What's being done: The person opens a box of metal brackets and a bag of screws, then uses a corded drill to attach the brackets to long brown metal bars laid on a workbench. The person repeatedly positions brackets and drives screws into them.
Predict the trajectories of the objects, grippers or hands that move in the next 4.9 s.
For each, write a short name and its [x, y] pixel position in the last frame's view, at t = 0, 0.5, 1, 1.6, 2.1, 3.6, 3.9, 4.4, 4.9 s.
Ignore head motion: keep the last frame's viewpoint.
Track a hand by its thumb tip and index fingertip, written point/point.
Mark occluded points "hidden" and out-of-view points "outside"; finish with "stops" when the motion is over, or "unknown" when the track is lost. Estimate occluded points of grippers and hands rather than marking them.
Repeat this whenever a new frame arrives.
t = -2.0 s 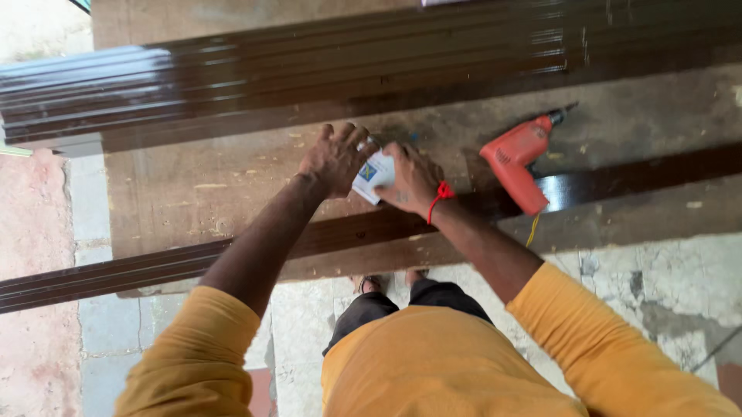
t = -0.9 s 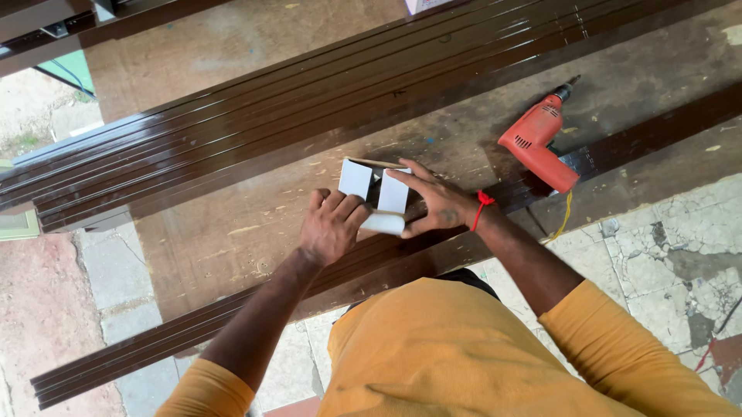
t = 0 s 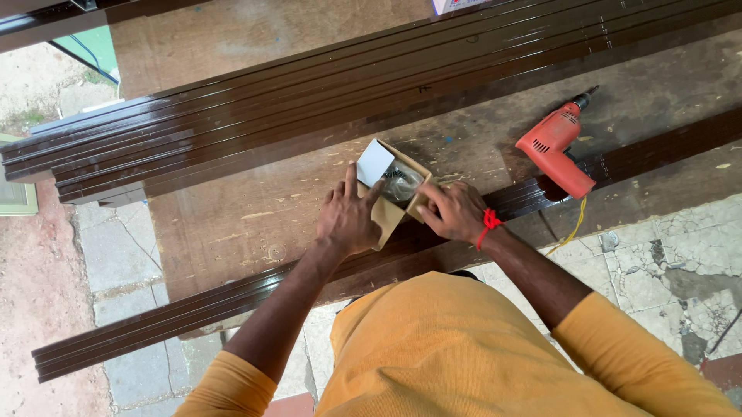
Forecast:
small white and blue cardboard box: [394, 188] [378, 184] [378, 187] [391, 190] [389, 185] [434, 162] [450, 171] [361, 180] [356, 184]
clear plastic bag of screws: [399, 183] [377, 169] [378, 172] [465, 133] [469, 140] stops
handful of loose screws: hidden hidden hidden hidden [364, 171] hidden hidden [431, 176] [417, 150]
left hand: [367, 229]/[381, 179] [389, 213]/[342, 164] [390, 214]/[341, 165] [392, 224]/[354, 164] [390, 220]/[342, 173] [441, 195]/[401, 147] [459, 193]/[430, 135] [348, 181]/[317, 167] [327, 193]/[323, 192]
right hand: [423, 210]/[418, 193] [389, 173]/[388, 167] [398, 176]/[392, 172] [479, 128]/[482, 117] [437, 179]/[433, 143] [435, 143]/[420, 141] [460, 148]/[435, 138] [433, 158]/[423, 157] [418, 150]/[410, 146]

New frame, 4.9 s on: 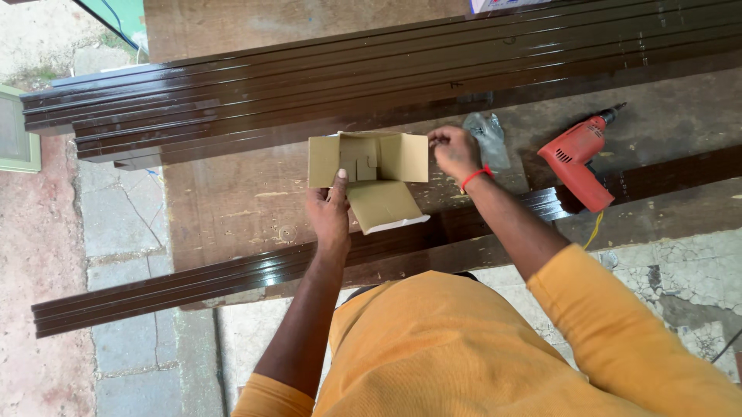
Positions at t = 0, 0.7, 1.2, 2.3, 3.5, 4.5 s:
small white and blue cardboard box: [369, 169] outside [396, 7] stops
clear plastic bag of screws: [488, 140] [488, 140] [479, 133] [395, 158] [394, 162] [392, 163]
left hand: [339, 175]/[333, 174] outside/[336, 2] [435, 162]/[432, 156] [363, 155]/[370, 146] [371, 165]/[362, 143] [377, 183]/[369, 168]
right hand: [434, 143]/[426, 138] outside [485, 134]/[492, 127] [423, 151]/[414, 154] [414, 150]/[421, 145] [419, 164]/[412, 154]

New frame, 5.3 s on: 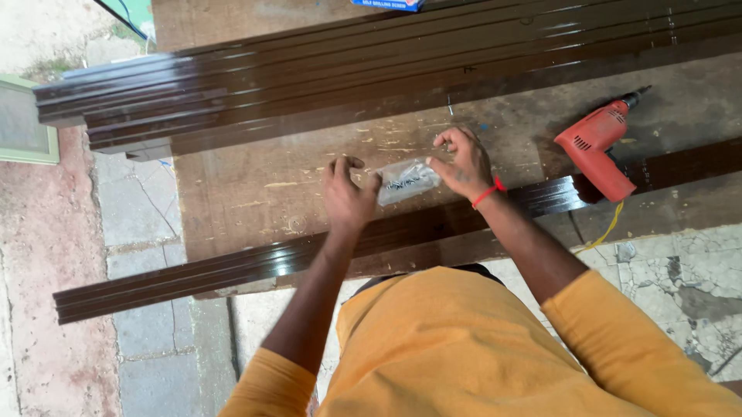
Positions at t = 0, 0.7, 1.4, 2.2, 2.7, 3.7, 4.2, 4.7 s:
clear plastic bag of screws: [406, 182] [405, 176] [405, 171] [405, 169] [403, 177] [407, 150] stops
red corded drill: [594, 139] [594, 139] [594, 139] [594, 139] [594, 139] [594, 139] [594, 139] [630, 154]
long brown metal bar: [533, 198] [533, 198] [533, 198] [533, 198] [533, 198] [533, 198] [533, 198] [523, 215]
left hand: [376, 177]/[360, 164] [375, 195]/[376, 165] [370, 153]/[376, 150] [376, 180]/[379, 150] [376, 163]/[380, 155] [371, 178]/[369, 166] [390, 179]/[396, 176] [368, 222]/[355, 202]
right hand: [432, 160]/[440, 145] [430, 172]/[427, 165] [445, 158]/[442, 144] [429, 177]/[425, 160] [440, 165]/[440, 148] [461, 149]/[465, 134] [450, 152]/[450, 148] unknown

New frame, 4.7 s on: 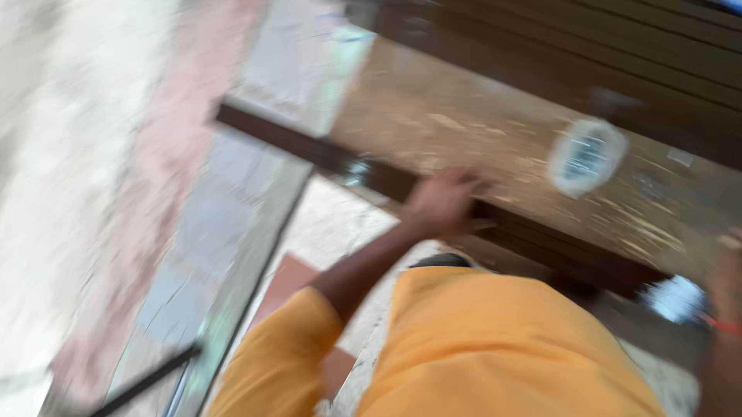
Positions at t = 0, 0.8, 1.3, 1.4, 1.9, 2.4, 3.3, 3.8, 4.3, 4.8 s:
silver angle bracket: hidden hidden hidden hidden hidden hidden outside outside outside [724, 210]
single silver screw: hidden hidden hidden hidden hidden hidden hidden [646, 318] [649, 287] hidden
long brown metal bar: [649, 284] [711, 339] outside outside stops
left hand: [476, 196]/[473, 171] [460, 235]/[477, 197] [431, 208]/[431, 171] [453, 231]/[446, 211] [500, 322]/[496, 307] [538, 331]/[530, 319] [654, 313]/[652, 301] [650, 324]/[655, 308] [659, 286]/[656, 284] [697, 256]/[699, 260]

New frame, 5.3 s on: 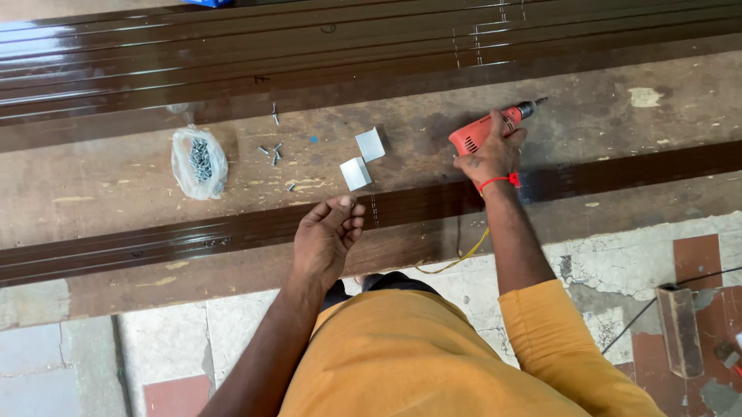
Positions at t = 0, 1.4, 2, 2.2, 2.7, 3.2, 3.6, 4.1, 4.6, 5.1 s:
red corded drill: [487, 133] [483, 242] [495, 229] [510, 228] [513, 230] [514, 231] [512, 230] [519, 231] stops
silver angle bracket: [355, 174] [355, 174] [355, 174] [359, 168] [369, 195] [364, 194] [362, 202] [369, 208] stops
single silver screw: hidden [380, 155] [399, 119] [424, 110] [426, 113] [427, 115] [424, 117] [433, 115] stops
left hand: [345, 199]/[351, 198] [365, 145]/[375, 153] [367, 143]/[366, 143] [361, 180]/[348, 150] [357, 213]/[369, 208] [363, 204]/[349, 199] [354, 227]/[367, 175] [372, 228]/[363, 189] stops
right hand: [458, 162]/[499, 108] [495, 292]/[482, 212] [507, 275]/[479, 216] [519, 272]/[493, 213] [519, 274]/[494, 214] [521, 274]/[496, 215] [523, 275]/[497, 215] [527, 276]/[499, 218] stops

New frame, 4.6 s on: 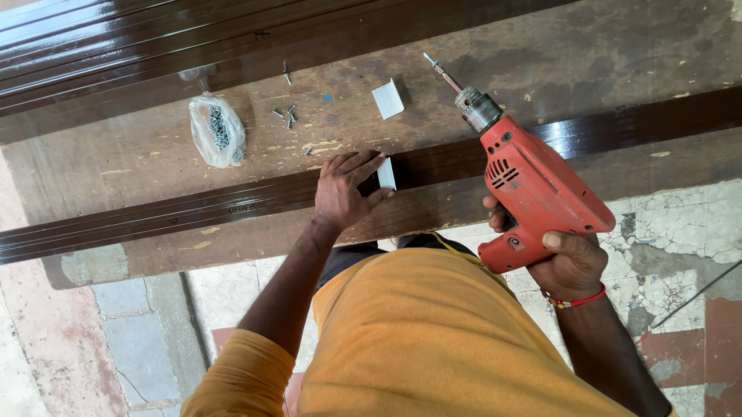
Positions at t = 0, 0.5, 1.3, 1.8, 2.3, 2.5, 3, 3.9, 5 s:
red corded drill: [538, 188] [538, 188] [541, 188] [544, 186] [544, 186] [542, 187] [491, 192] [460, 165] [443, 153]
silver angle bracket: [386, 174] [388, 174] [387, 175] [389, 170] [390, 168] [391, 167] [407, 166] [428, 157] [434, 157]
single silver screw: [429, 59] [431, 59] [435, 61] [437, 55] [431, 55] [424, 58] [381, 172] [387, 167] hidden
left hand: [392, 192]/[381, 156] [394, 193]/[383, 157] [392, 193]/[382, 158] [394, 190]/[385, 154] [395, 189]/[384, 153] [396, 187]/[385, 151] [408, 185]/[401, 148] [431, 177]/[423, 141] [432, 174]/[427, 143]
right hand: [548, 240]/[521, 173] [547, 240]/[523, 173] [552, 242]/[524, 174] [553, 241]/[526, 171] [554, 242]/[526, 171] [552, 243]/[524, 173] [515, 238]/[494, 161] [475, 203]/[457, 136] [478, 192]/[420, 133]

